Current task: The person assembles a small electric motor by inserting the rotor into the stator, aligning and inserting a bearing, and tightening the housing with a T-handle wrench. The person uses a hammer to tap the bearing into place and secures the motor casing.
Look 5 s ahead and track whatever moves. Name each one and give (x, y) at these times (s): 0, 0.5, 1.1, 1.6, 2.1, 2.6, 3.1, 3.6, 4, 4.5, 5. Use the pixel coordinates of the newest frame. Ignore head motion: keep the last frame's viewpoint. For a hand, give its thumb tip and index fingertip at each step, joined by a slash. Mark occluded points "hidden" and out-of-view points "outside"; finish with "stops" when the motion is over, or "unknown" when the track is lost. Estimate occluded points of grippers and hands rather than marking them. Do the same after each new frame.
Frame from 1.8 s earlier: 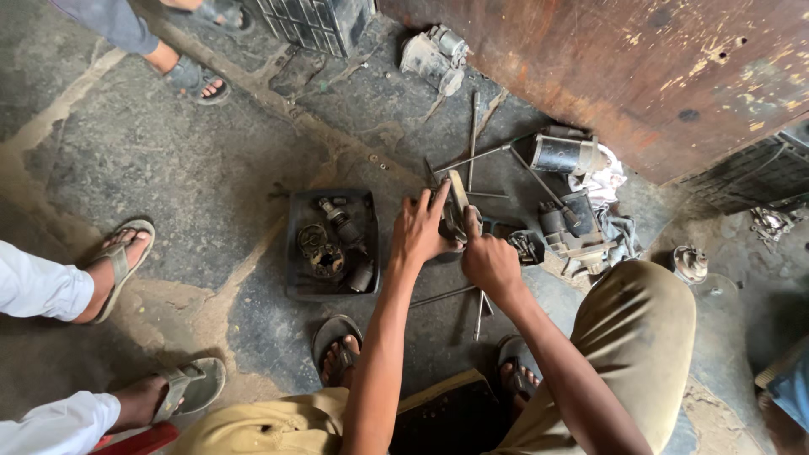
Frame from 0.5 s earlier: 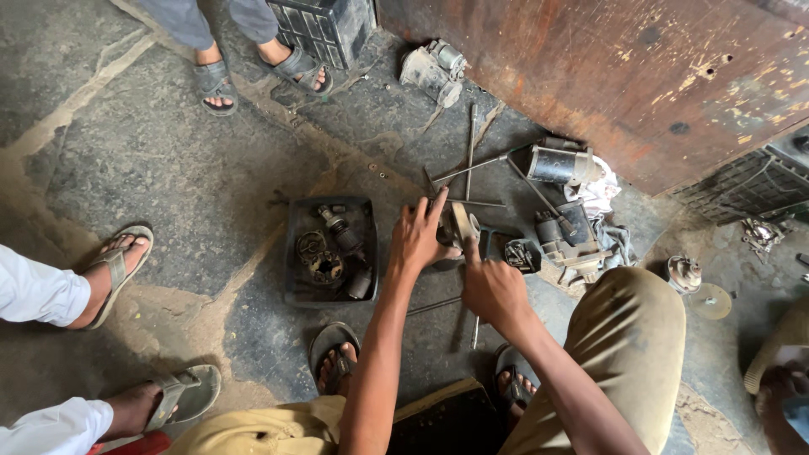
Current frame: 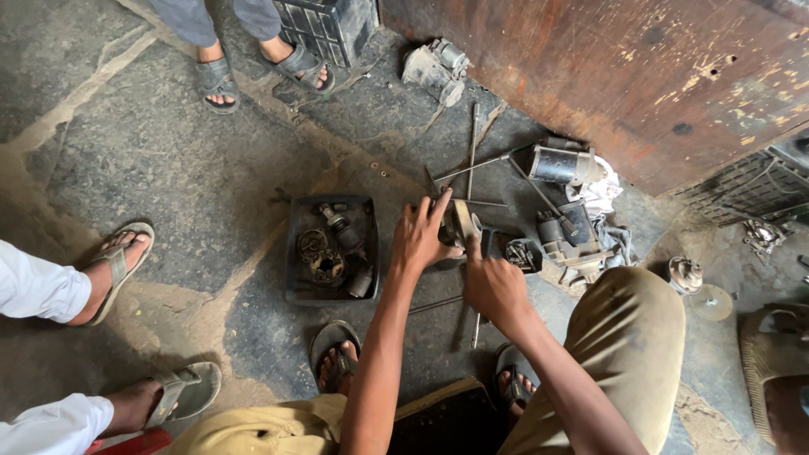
wooden-handled wire brush: (466, 227) (461, 214) (463, 227) (461, 222) (463, 221) (511, 258) (505, 279) (485, 321) (508, 279) stops
cast metal starter motor housing: (453, 235) (450, 233) (454, 235) (452, 234) (449, 233) (473, 227) (481, 237) (481, 232) (463, 236) stops
left hand: (459, 249)/(452, 181) (456, 250)/(451, 183) (456, 255)/(449, 186) (455, 253)/(449, 182) (456, 235)/(439, 183) (468, 231)/(475, 195) (479, 263)/(492, 206) (480, 253)/(466, 198) (450, 261)/(440, 197) (397, 219)/(373, 207) (378, 237)/(327, 232)
right hand: (480, 275)/(480, 233) (471, 259)/(475, 215) (472, 277)/(474, 233) (469, 278)/(474, 229) (479, 269)/(479, 224) (552, 289)/(528, 248) (530, 299)/(510, 279) (501, 316)/(498, 311) (511, 287)/(511, 263) (464, 330)/(454, 293) (469, 337)/(460, 300)

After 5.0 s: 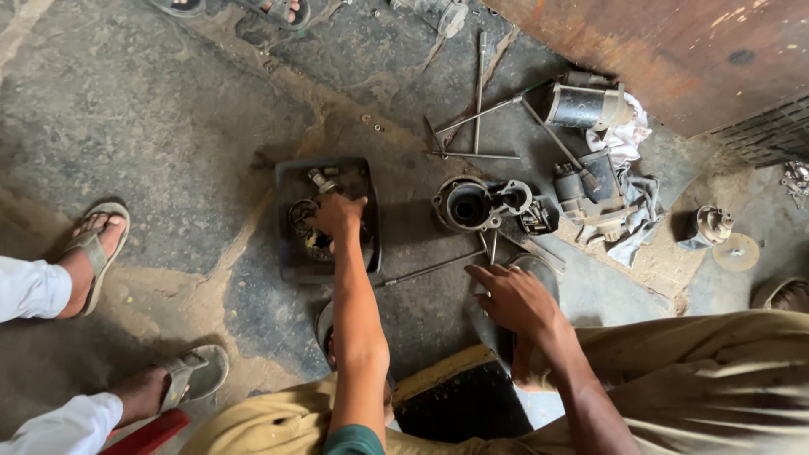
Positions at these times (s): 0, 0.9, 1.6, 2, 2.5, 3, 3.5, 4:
motor rotor (armature) with copper windings: (334, 196) (346, 181) (272, 259) (275, 283) (284, 278) (436, 221) (449, 252) (438, 262)
steel pinion drive gear: (321, 181) (323, 165) (276, 227) (277, 256) (282, 243) (459, 186) (486, 220) (483, 228)
small dark forked lever: (262, 162) (262, 162) (262, 162) (264, 164) (254, 145) (530, 199) (559, 249) (541, 249)
left hand: (376, 193)/(320, 192) (334, 168)/(342, 169) (246, 256)/(278, 253) (244, 285)/(290, 281) (268, 276)/(294, 266) (399, 199)/(429, 211) (421, 212)/(464, 232) (413, 222)/(449, 244)
right hand: (480, 300)/(469, 263) (474, 300)/(462, 265) (439, 291)/(430, 273) (281, 171)/(285, 158) (264, 163)/(265, 146) (534, 215)/(534, 180) (558, 255)/(538, 224) (529, 278)/(508, 232)

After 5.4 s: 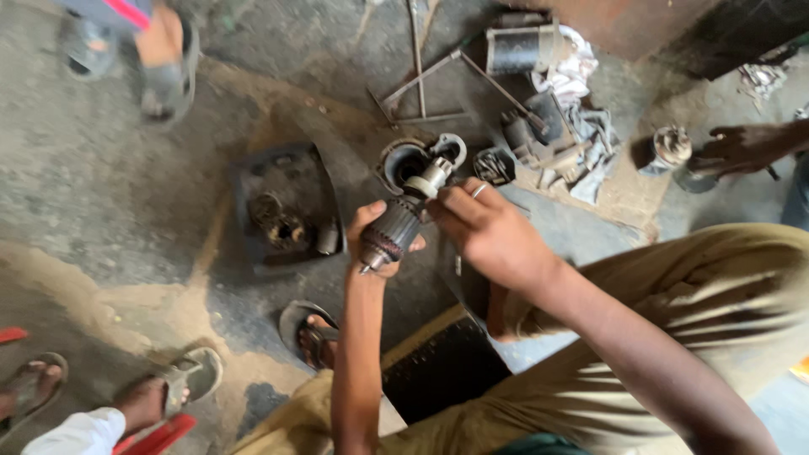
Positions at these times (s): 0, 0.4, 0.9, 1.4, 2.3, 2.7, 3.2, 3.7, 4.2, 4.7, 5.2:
cast metal starter motor housing: (411, 163) (411, 163) (411, 163) (411, 163) (407, 181) (407, 175) (406, 178) (402, 172) (403, 168) (413, 181) (410, 168)
motor rotor (armature) with copper windings: (392, 233) (383, 185) (379, 181) (366, 176) hidden hidden hidden hidden hidden hidden hidden
steel pinion drive gear: (429, 181) (415, 173) hidden hidden (405, 155) (397, 127) (397, 127) (397, 127) (397, 127) (383, 112) (404, 54)
small dark forked lever: (436, 197) (432, 155) (422, 156) (414, 156) (416, 160) (423, 146) (422, 144) (460, 121) hidden hidden hidden
left hand: (375, 192)/(410, 196) (364, 163)/(394, 186) (351, 162)/(385, 188) (335, 160)/(382, 192) (390, 157)/(380, 138) (424, 193)/(373, 149) (425, 196)/(379, 161) (423, 191)/(388, 165) (430, 200)/(395, 184) (440, 212)/(406, 206) (443, 184)/(388, 152)
right hand: (457, 233)/(433, 206) (432, 166)/(421, 155) (421, 168)/(410, 160) (415, 164)/(399, 157) (414, 159)/(407, 150) (418, 151)/(420, 142) (420, 149)/(417, 144) (486, 123)/(488, 109) (487, 107)/(480, 114) (395, 134)/(389, 129) (430, 96)/(446, 47)

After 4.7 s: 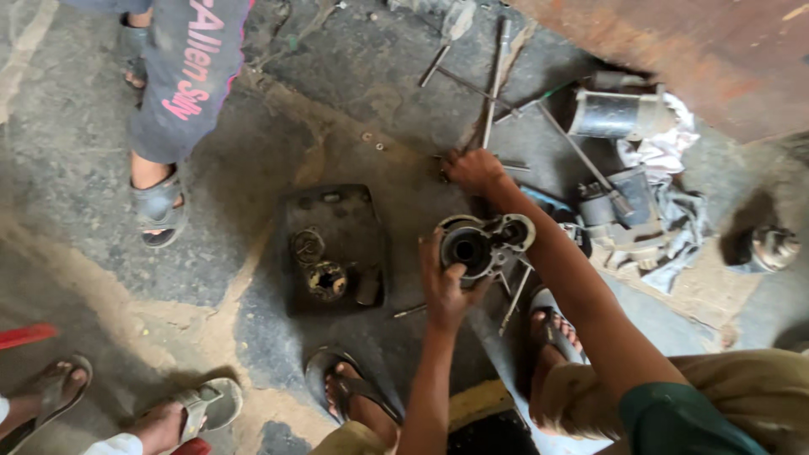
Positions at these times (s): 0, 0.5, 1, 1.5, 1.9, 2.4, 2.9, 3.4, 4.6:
motor rotor (armature) with copper windings: hidden hidden hidden hidden (587, 165) (595, 182) (586, 198) (592, 184) (527, 217)
steel pinion drive gear: (450, 166) (522, 172) (465, 261) (468, 259) (457, 350) outside outside outside (528, 384)
left hand: (491, 269)/(456, 260) (500, 245)/(446, 204) (462, 226)/(421, 208) (456, 243)/(420, 219) (490, 254)/(452, 220) (534, 258)/(499, 219) (540, 252)/(506, 219) (544, 247)/(515, 221) (516, 246)/(489, 209)
right hand: (448, 168)/(442, 161) (503, 151)/(528, 100) (510, 146)/(512, 142) (487, 188)/(505, 193) (563, 156)/(570, 138) (653, 177)/(616, 151) (617, 207)/(572, 200) (623, 211)/(577, 194) (541, 244)/(548, 232)

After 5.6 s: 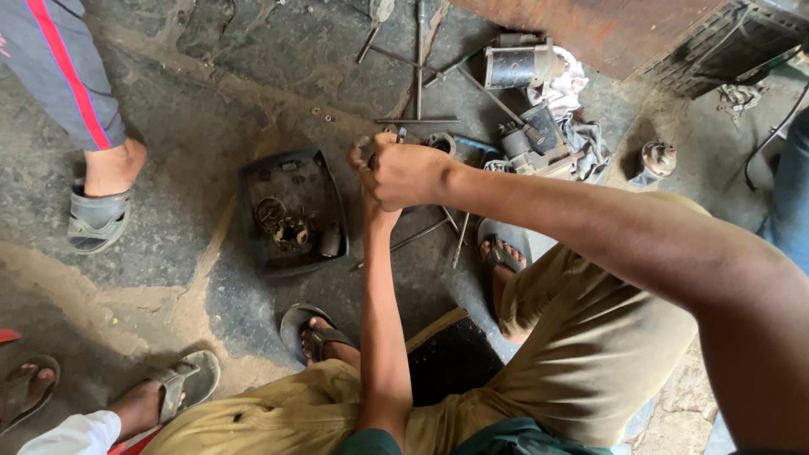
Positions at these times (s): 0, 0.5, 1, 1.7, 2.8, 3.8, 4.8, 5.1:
motor rotor (armature) with copper windings: (377, 154) (380, 171) (353, 172) (346, 171) (355, 169) (396, 167) stops
steel pinion drive gear: (418, 166) (411, 164) (388, 169) (378, 170) (381, 175) hidden hidden hidden
small dark forked lever: hidden hidden (429, 143) (403, 150) (394, 155) (416, 158) (420, 153) (422, 153)
left hand: (410, 157)/(356, 129) (415, 170)/(387, 138) (225, 372)/(215, 364) (306, 204)/(328, 188) (343, 167)/(360, 151) (420, 171)/(381, 153) (427, 181)/(389, 165) (432, 182)/(379, 161)
right hand: (401, 185)/(403, 175) (392, 73)/(378, 62) (448, 80)/(437, 112) (393, 150)/(391, 150) (384, 164)/(388, 151) (420, 162)/(412, 153) (423, 160)/(418, 147) (422, 157)/(428, 143)

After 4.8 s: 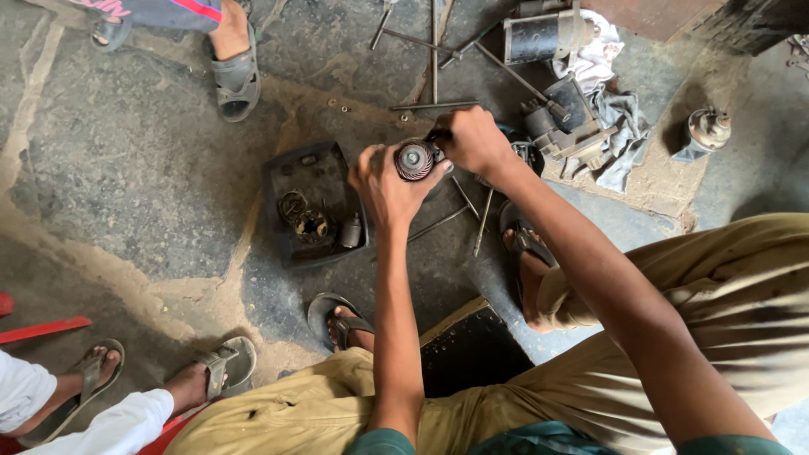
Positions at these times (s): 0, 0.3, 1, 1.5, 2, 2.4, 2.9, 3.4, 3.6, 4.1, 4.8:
cast metal starter motor housing: (427, 167) (427, 167) (429, 158) (427, 154) (429, 158) (424, 165) (428, 168) (438, 175) (439, 181) (431, 178) (422, 181)
small black rubber plug: (308, 159) (308, 159) (308, 159) (308, 159) (308, 159) (308, 159) (308, 159) (308, 159) (321, 167) (313, 168) (404, 153)
left hand: (446, 167)/(406, 153) (451, 168)/(396, 149) (433, 162)/(402, 137) (439, 162)/(404, 133) (435, 162)/(398, 131) (380, 185)/(360, 182) (370, 193)/(358, 191) (341, 165)/(310, 170) (341, 162)/(305, 168) (332, 163)/(312, 171) (404, 154)/(396, 138)
right hand: (442, 145)/(436, 132) (441, 143)/(446, 127) (448, 136)/(449, 134) (453, 133)/(457, 129) (450, 136)/(453, 136) (454, 137)/(455, 134) (455, 120)/(464, 134) (458, 135)/(461, 146) (458, 142)/(461, 148) (446, 138)/(452, 145) (419, 147)/(421, 119)

